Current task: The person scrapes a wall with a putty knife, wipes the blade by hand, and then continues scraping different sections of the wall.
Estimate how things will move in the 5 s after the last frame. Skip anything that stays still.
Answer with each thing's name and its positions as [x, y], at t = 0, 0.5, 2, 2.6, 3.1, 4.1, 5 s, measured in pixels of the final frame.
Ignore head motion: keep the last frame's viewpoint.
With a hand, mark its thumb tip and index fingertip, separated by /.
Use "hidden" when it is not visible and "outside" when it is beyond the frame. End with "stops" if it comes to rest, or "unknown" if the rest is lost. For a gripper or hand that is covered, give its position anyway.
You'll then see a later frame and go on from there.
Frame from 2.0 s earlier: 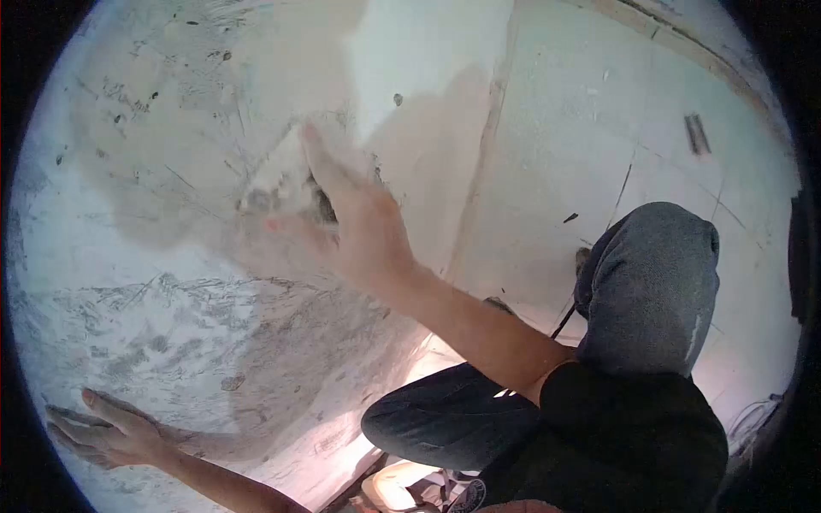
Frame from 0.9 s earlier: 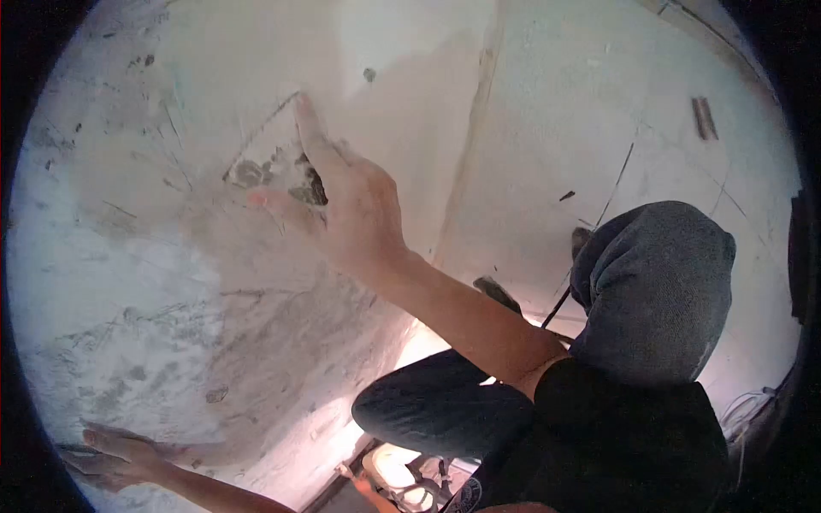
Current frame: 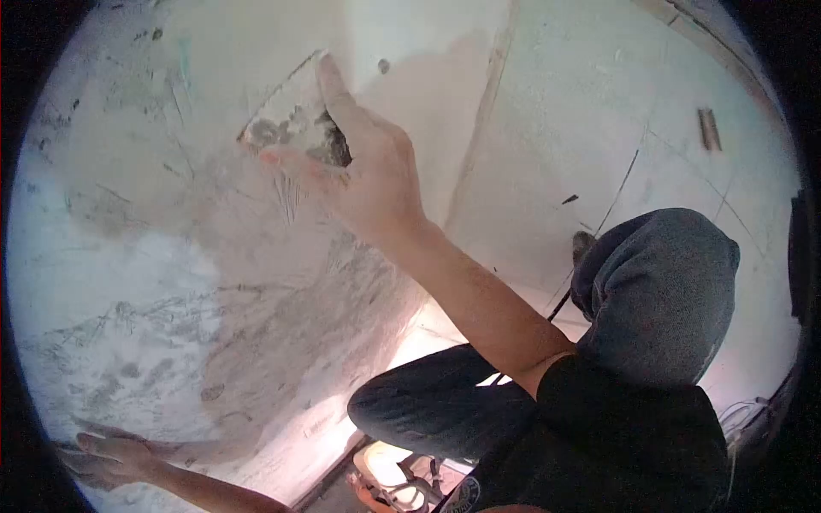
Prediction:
plaster-stained putty knife: [295, 119] [280, 151] [532, 50] hidden [415, 307] [450, 296] [420, 328]
right hand: [271, 167]/[338, 56] [260, 196]/[320, 77] [567, 63]/[479, 42] unknown

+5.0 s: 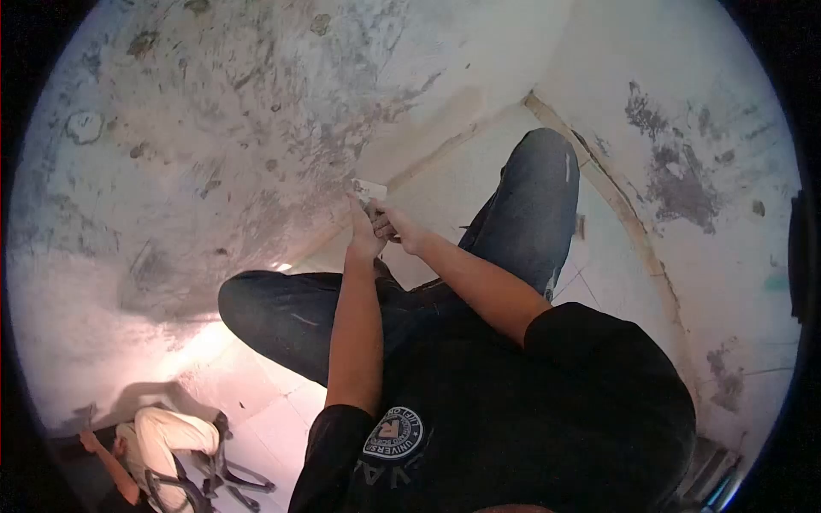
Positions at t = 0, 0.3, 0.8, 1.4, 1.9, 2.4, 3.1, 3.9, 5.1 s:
plaster-stained putty knife: [368, 194] [359, 191] [380, 188] [392, 174] [354, 170] [351, 167] [354, 162] [353, 160] [368, 146]
left hand: [348, 192]/[379, 199] [333, 190]/[374, 201] [360, 189]/[388, 199] [380, 208]/[370, 210] [339, 207]/[327, 207] [340, 211]/[329, 205] [340, 210]/[328, 203] [336, 207]/[327, 200] [333, 213]/[324, 206]
right hand: [370, 199]/[367, 215] [378, 188]/[370, 205] [381, 185]/[375, 203] [381, 173]/[376, 172] [363, 153]/[342, 165] [344, 161]/[349, 169] [344, 163]/[353, 165] [353, 155]/[353, 164] [356, 147]/[373, 152]

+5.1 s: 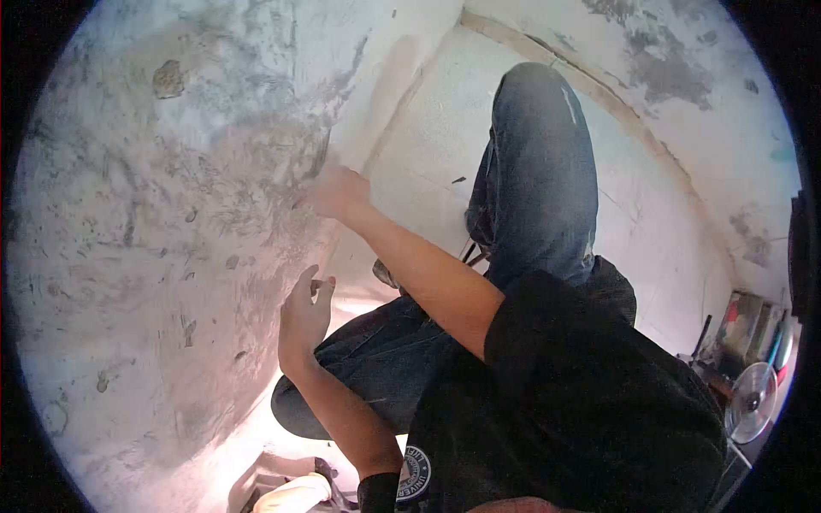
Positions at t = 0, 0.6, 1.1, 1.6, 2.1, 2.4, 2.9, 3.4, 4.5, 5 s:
plaster-stained putty knife: [323, 169] [337, 160] [349, 99] [351, 75] [353, 64] [366, 78] [363, 78] [356, 79] [373, 57] [361, 74]
left hand: [330, 279]/[314, 269] [337, 276]/[320, 268] [332, 278]/[316, 268] [335, 275]/[321, 267] [341, 267]/[326, 259] [344, 270]/[330, 262] [343, 267]/[327, 260] [337, 269]/[322, 264] stops
right hand: [310, 181]/[331, 171] [333, 189]/[342, 179] [345, 117]/[366, 81] [350, 100]/[364, 57] [359, 87]/[370, 54] [363, 88]/[369, 73] [360, 90]/[372, 65] [353, 100]/[369, 59] [368, 67]/[378, 50] [357, 94]/[376, 55]

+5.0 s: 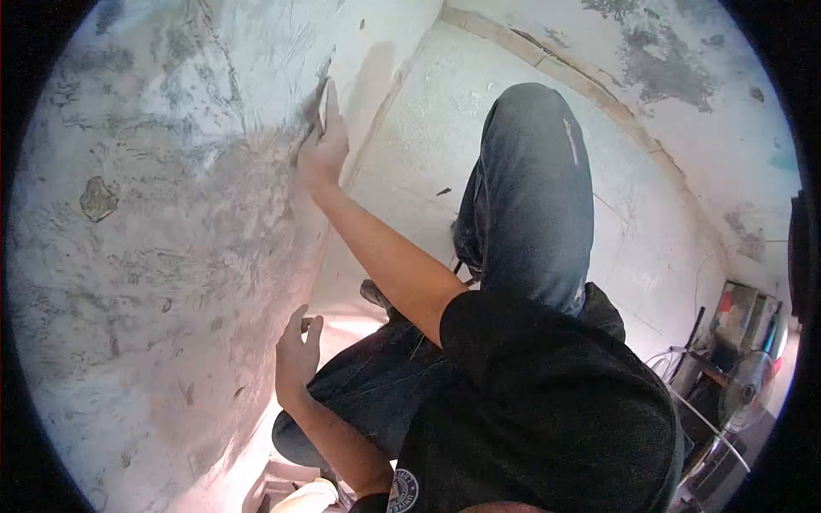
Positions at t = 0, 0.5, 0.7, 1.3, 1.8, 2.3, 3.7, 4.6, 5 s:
plaster-stained putty knife: [325, 106] [327, 201] [302, 284] [310, 322] [279, 210] [286, 207] [295, 208] [293, 201] [308, 277]
left hand: [318, 322]/[303, 312] [312, 309]/[291, 293] [307, 290]/[270, 272] [315, 312]/[296, 286] [239, 346]/[222, 333] [251, 352]/[246, 347] [275, 341]/[280, 341] [283, 342]/[285, 341] [298, 334]/[281, 323]
right hand: [323, 129]/[339, 82] [322, 213]/[327, 207] [307, 290]/[315, 284] [320, 322]/[280, 304] [281, 208]/[274, 199] [292, 206]/[297, 200] [301, 195]/[297, 197] [298, 201]/[296, 200] [307, 284]/[311, 276]

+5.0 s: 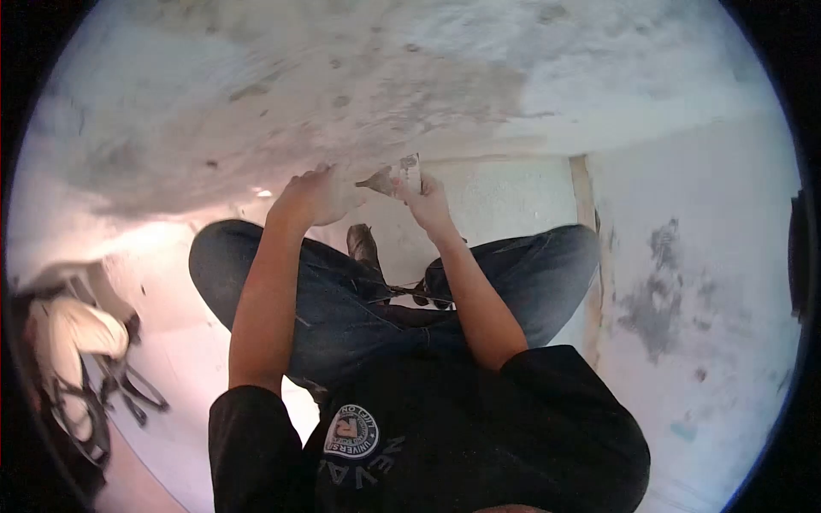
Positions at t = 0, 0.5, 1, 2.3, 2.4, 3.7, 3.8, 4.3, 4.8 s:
plaster-stained putty knife: [398, 177] [413, 179] [474, 159] [584, 98] [574, 89] [585, 94] [570, 93] [583, 99] [590, 96]
left hand: [367, 194]/[348, 174] [365, 193]/[363, 209] [356, 160]/[360, 152] unknown
right hand: [395, 179]/[394, 179] [410, 172]/[391, 169] [481, 156]/[465, 139] [578, 98]/[589, 106] [564, 94]/[574, 101] [576, 99]/[585, 106] [567, 94]/[574, 100] [583, 101]/[589, 108] [588, 98]/[591, 106]

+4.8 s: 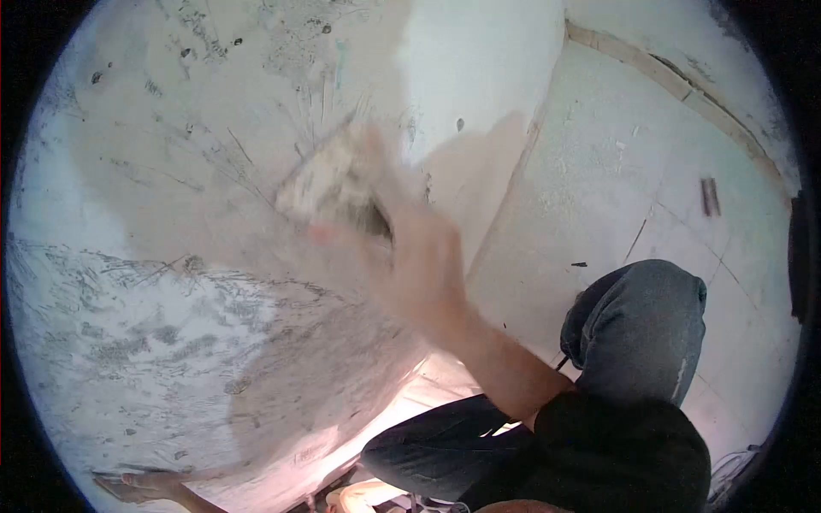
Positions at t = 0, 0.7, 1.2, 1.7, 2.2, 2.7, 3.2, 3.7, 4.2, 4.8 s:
plaster-stained putty knife: [331, 187] [359, 197] [364, 203] [354, 208] [425, 157] [332, 466] [339, 487] [352, 436] [356, 434] [371, 458]
left hand: [120, 473]/[94, 471] [124, 476]/[97, 476] [122, 476]/[98, 477] [120, 479]/[95, 474] [124, 476]/[95, 473] [118, 471]/[99, 481] [312, 481]/[300, 442] [333, 439]/[336, 423] [338, 437]/[341, 423] [364, 439]/[358, 428]
right hand: [315, 235]/[384, 129] [350, 234]/[401, 155] [350, 231]/[399, 144] [342, 245]/[392, 155] [401, 168]/[420, 118] [373, 495]/[328, 457] [363, 492]/[309, 480] [365, 443]/[328, 427] [374, 436]/[329, 406] [356, 472]/[330, 456]

